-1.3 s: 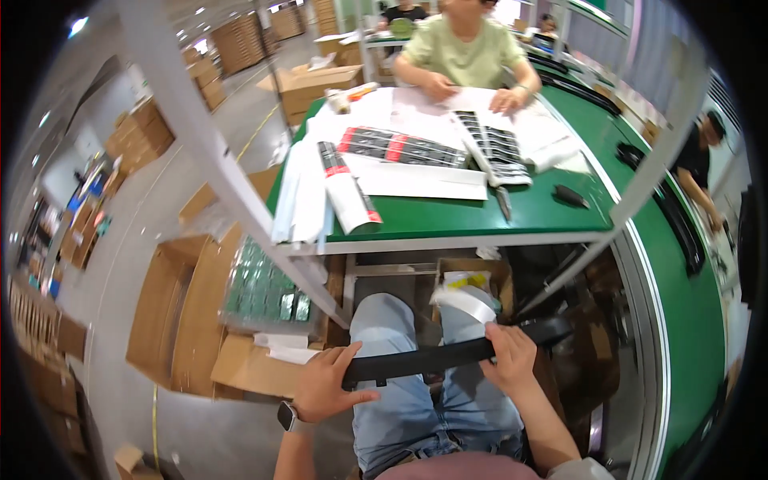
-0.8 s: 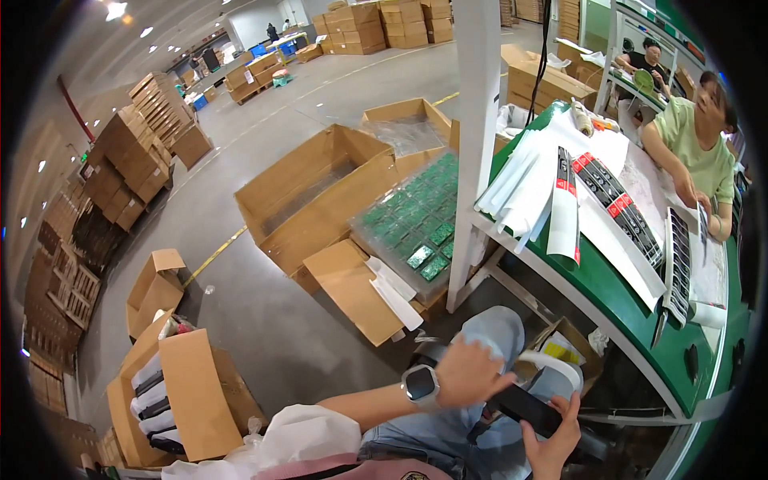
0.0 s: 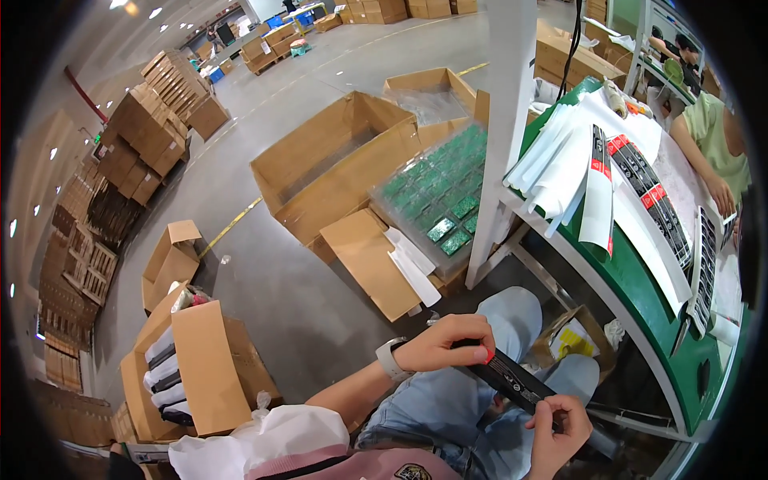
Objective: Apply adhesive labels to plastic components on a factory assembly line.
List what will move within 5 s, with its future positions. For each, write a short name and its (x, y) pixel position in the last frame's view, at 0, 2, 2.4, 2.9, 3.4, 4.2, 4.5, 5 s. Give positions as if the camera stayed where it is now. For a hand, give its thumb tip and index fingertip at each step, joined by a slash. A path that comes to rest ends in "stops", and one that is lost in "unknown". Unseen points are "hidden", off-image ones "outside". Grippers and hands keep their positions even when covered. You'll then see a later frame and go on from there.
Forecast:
black plastic panel with circuit board: (528, 391) (513, 397) (506, 400) (504, 399) (503, 398) (503, 407) (504, 406) (537, 411)
black and red warning label: (514, 380) (494, 380) (490, 382) (488, 383) (487, 385) (484, 386) (488, 385) (472, 361)
left hand: (491, 355)/(484, 357) (470, 355)/(461, 352) (463, 356)/(453, 352) (460, 360)/(453, 354) (462, 360)/(438, 348) (459, 355)/(444, 340) (460, 354)/(445, 341) (464, 348)/(448, 340)
right hand: (540, 405)/(548, 399) (522, 395)/(528, 400) (518, 401)/(527, 403) (518, 402)/(525, 405) (516, 405)/(526, 406) (514, 407)/(521, 407) (514, 406)/(523, 405) (484, 390)/(491, 357)

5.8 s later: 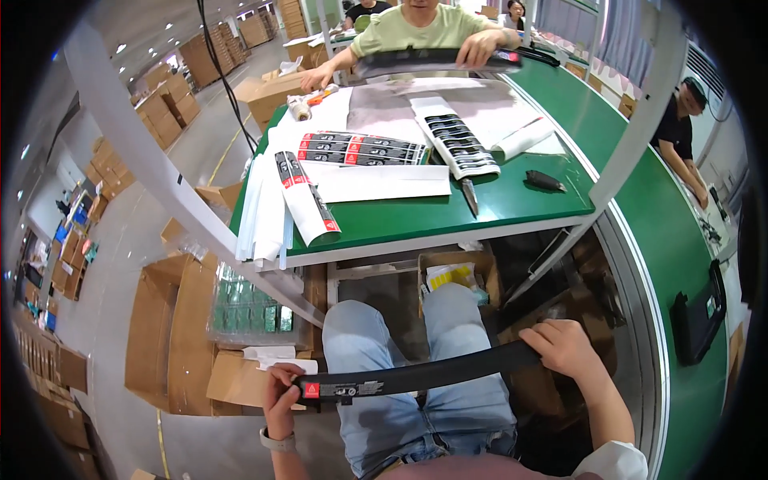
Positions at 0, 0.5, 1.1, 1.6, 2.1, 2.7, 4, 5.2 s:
black plastic panel with circuit board: (426, 374) (734, 307) (686, 221) (664, 200) (664, 200) hidden hidden hidden
black plastic panel with circuit board: (698, 314) (698, 314) (698, 314) (693, 293) (711, 320) (423, 397) (410, 387) (410, 387)
narrow sheet of warning labels: (304, 198) (304, 198) (304, 198) (304, 198) (304, 198) (304, 198) (336, 275) (320, 184)
black and red warning label: hidden hidden hidden hidden hidden hidden (355, 320) (455, 258)
left hand: (297, 386)/(289, 384) (386, 346)/(382, 347) (393, 373)/(388, 373) (401, 372)/(396, 371) (401, 372)/(396, 370) (301, 364)/(326, 360) (340, 297)/(347, 293) (321, 179)/(293, 166)
right hand: (544, 348)/(529, 332) (683, 388)/(674, 393) (682, 233)/(677, 232) (699, 324)/(702, 325) (693, 360)/(685, 366) (512, 361)/(513, 352) (365, 295)/(358, 278) (489, 279)/(493, 277)

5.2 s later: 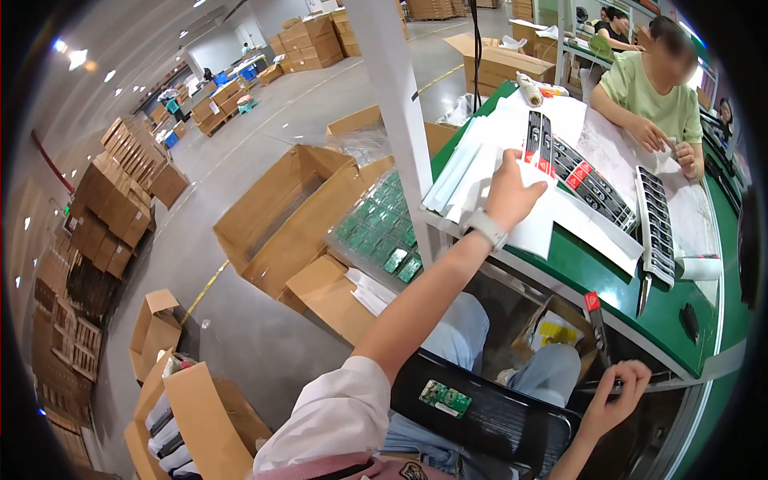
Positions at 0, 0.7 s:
black plastic panel with circuit board: (480, 412) (496, 410)
black and red warning label: (600, 336) (538, 385)
left hand: (543, 184)/(523, 154) (443, 392)/(438, 362)
right hand: (608, 374)/(612, 374) (563, 418)/(568, 402)

